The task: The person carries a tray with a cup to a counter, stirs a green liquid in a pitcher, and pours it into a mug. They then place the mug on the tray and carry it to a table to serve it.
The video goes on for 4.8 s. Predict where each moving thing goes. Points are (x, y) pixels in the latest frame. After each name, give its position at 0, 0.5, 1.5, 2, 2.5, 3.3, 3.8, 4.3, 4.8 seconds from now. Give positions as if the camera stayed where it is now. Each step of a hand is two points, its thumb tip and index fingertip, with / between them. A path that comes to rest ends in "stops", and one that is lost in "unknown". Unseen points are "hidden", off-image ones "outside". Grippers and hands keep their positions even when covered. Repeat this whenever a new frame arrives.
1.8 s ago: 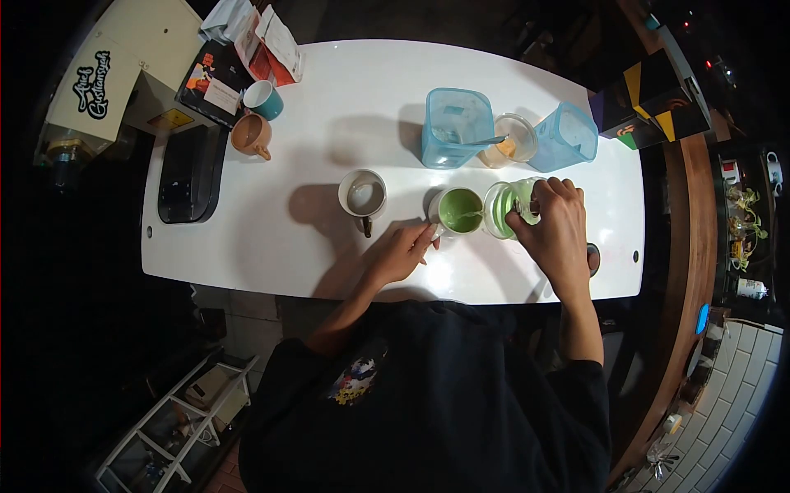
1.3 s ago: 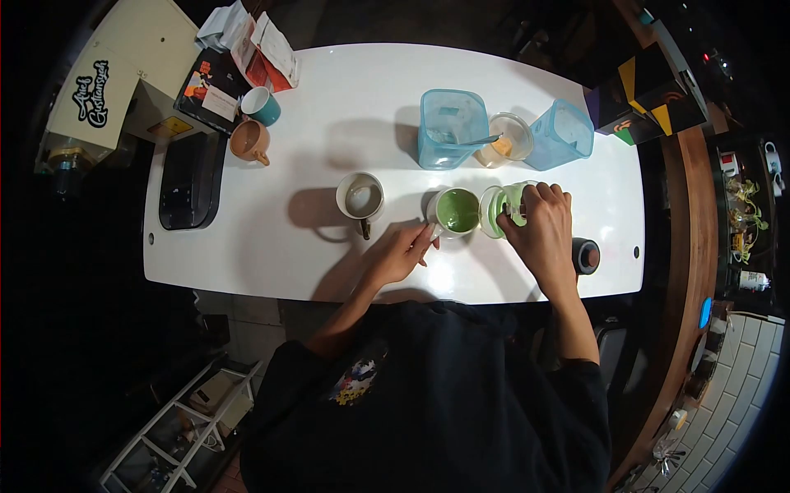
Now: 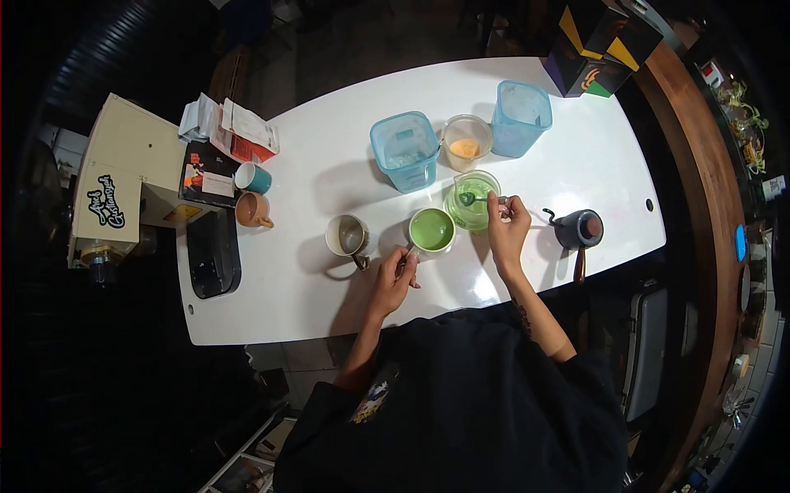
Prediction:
round dark brown tray: hidden hidden outside outside outside (422, 423) (356, 358) (363, 364) (367, 372)
left hand: (415, 254)/(416, 262) (419, 257)/(411, 248) (454, 433)/(469, 421) outside/(441, 489) outside (375, 396)/(375, 366) (305, 358)/(283, 336) (318, 396)/(292, 386) (327, 406)/(299, 402)
right hand: (491, 192)/(498, 210) (496, 216)/(518, 204) (449, 463)/(455, 462) outside outside (477, 455)/(498, 446) (435, 349)/(447, 324) (407, 280)/(413, 250) (432, 268)/(425, 278)

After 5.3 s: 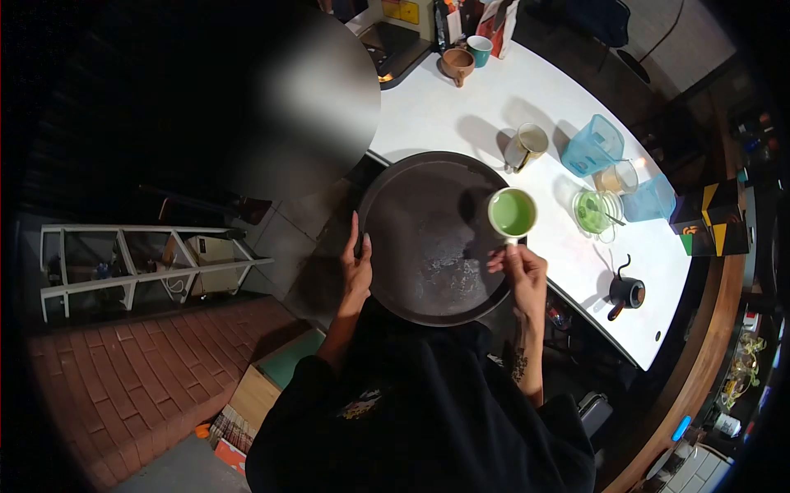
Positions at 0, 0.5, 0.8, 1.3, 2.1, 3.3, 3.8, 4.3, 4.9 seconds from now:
white mug of green drink: (511, 213) (361, 213) (288, 207) (214, 186) (218, 74) outside outside outside (587, 9)
round dark brown tray: (438, 238) (369, 223) (296, 216) (221, 188) (218, 77) outside outside outside (583, 5)
left hand: (370, 231)/(356, 207) (296, 242)/(284, 226) (241, 247)/(230, 235) (189, 224)/(184, 219) (193, 89)/(189, 87) outside outside outside outside
right hand: (510, 242)/(495, 254) (366, 238)/(362, 250) (313, 195)/(317, 189) (240, 143)/(245, 125) (249, 55)/(258, 40) outside outside outside (588, 16)/(601, 25)

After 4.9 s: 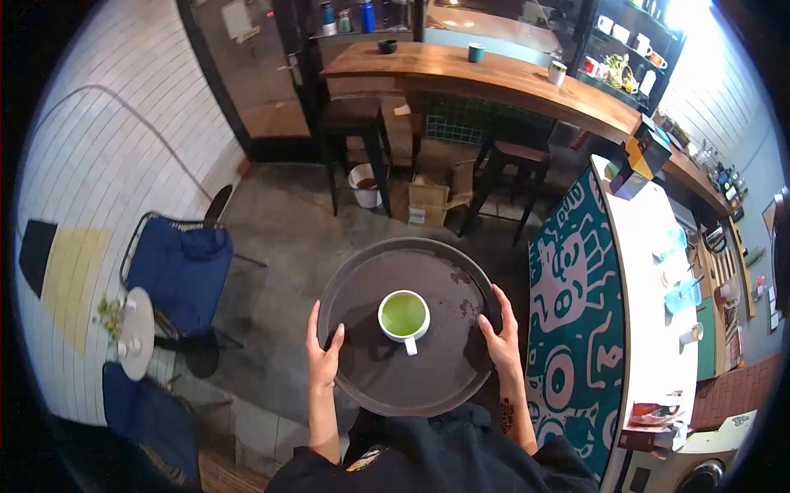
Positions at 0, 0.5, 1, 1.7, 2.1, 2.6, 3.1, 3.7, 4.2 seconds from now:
white mug of green drink: (404, 316) (414, 156) (428, 91) (433, 74) (433, 76) (436, 75) (438, 75) (439, 75) (442, 63)
round dark brown tray: (410, 327) (415, 165) (432, 98) (436, 80) (437, 81) stops
teal cup with white inside: (475, 53) (475, 53) (475, 53) (475, 53) (475, 53) (476, 53) (508, 64) (500, 41) (500, 41)
left hand: (345, 323)/(321, 298) (364, 155)/(351, 140) (392, 95)/(379, 83) (392, 80)/(397, 82) (393, 78)/(402, 79) (397, 80)/(407, 80) (403, 79)/(410, 81) (407, 81)/(413, 85) (409, 82)/(414, 86)
right hand: (480, 314)/(495, 285) (476, 166)/(489, 149) (474, 95)/(480, 85) (478, 78)/(476, 69) (482, 65)/(485, 61) (472, 59)/(480, 56) (505, 72)/(514, 67) (462, 56)/(467, 47) (439, 65)/(446, 55)

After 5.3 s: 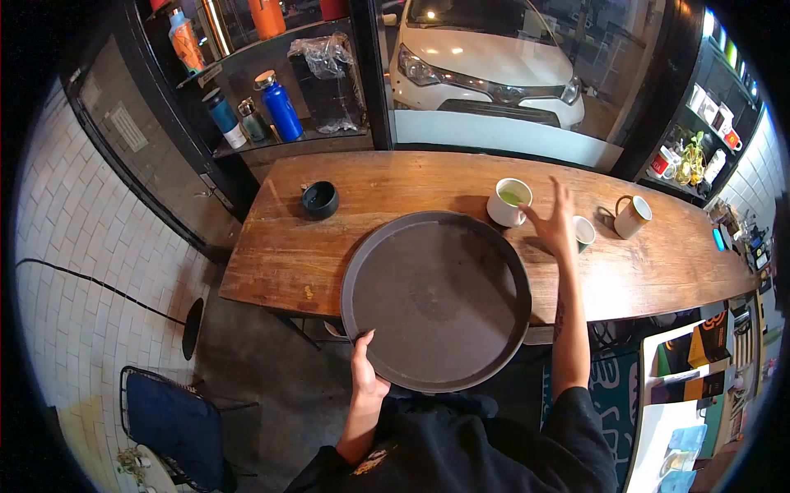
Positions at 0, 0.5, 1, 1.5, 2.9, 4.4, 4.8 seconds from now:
round dark brown tray: (436, 301) (435, 302) (425, 334) (348, 403) (356, 424) (313, 411) (256, 433)
teal cup with white inside: (580, 234) (576, 239) (554, 276) (321, 438) (330, 338) (252, 370) (204, 442)
left hand: (369, 329)/(383, 320) (363, 325)/(377, 316) (351, 373)/(360, 366) (292, 444)/(307, 430) (329, 459)/(348, 465) (296, 449)/(318, 448) (260, 478)/(275, 468)
right hand: (519, 207)/(554, 173) (561, 234)/(581, 222) (529, 277)/(545, 254) (354, 424)/(347, 386) (335, 337)/(350, 328) (281, 375)/(272, 357) (232, 444)/(214, 431)

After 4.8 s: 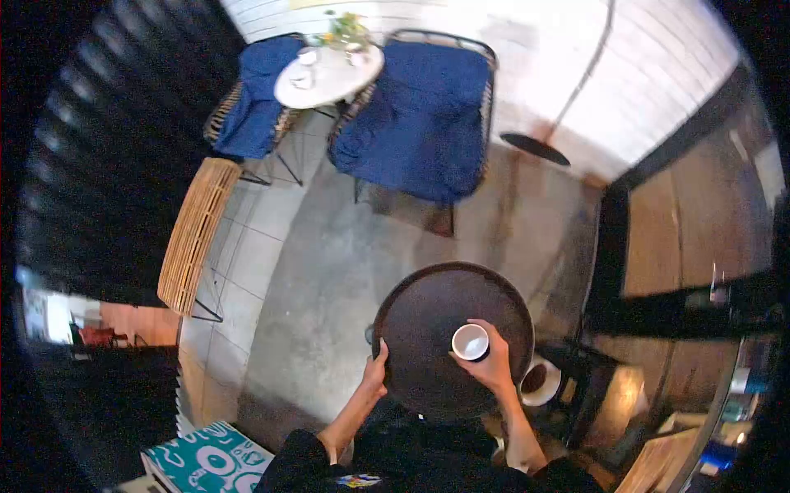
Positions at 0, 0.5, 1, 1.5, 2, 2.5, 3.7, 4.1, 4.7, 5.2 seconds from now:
round dark brown tray: (453, 340) (293, 292) (176, 305) (137, 352) (119, 383) (104, 398) (134, 482) outside outside outside
teal cup with white inside: (470, 344) (272, 292) (190, 299) (146, 349) (125, 378) (108, 395) (137, 481) outside outside outside
left hand: (382, 335)/(394, 341) (254, 331)/(278, 326) (188, 358)/(203, 347) (159, 392)/(169, 381) (134, 416)/(140, 410) (115, 423)/(118, 419) outside/(146, 491) outside outside outside
right hand: (453, 350)/(473, 318) (272, 307)/(268, 266) (175, 311)/(150, 278) (128, 300)/(135, 297) (114, 343)/(120, 341) (98, 368)/(102, 366) (125, 467)/(129, 466) outside outside outside

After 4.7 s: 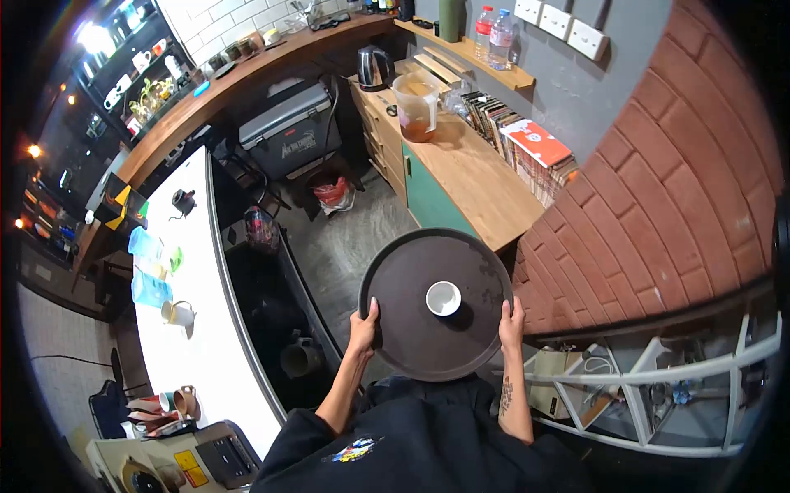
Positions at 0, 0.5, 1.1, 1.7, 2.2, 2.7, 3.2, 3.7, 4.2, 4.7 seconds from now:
round dark brown tray: (436, 304) (452, 196) (471, 173) (467, 173) hidden hidden hidden hidden hidden hidden
teal cup with white inside: (443, 299) (456, 202) (475, 182) (456, 168) (254, 209) (206, 333) (209, 393) (211, 406) (213, 400) (213, 400)
left hand: (374, 295)/(382, 301) (407, 195)/(410, 207) (432, 175)/(431, 186) (394, 177)/(393, 189) (257, 207)/(233, 205) (202, 317)/(190, 335) (196, 377)/(194, 400) (195, 390)/(195, 416) (174, 392)/(167, 422) (168, 391)/(159, 410)
right hand: (505, 297)/(508, 291) (502, 208)/(506, 204) (485, 195)/(497, 179) (442, 174)/(451, 164) (258, 218)/(249, 207) (205, 300)/(195, 301) (180, 308)/(187, 309) (182, 311)/(188, 312) (182, 310)/(188, 311) (179, 303)/(184, 305)

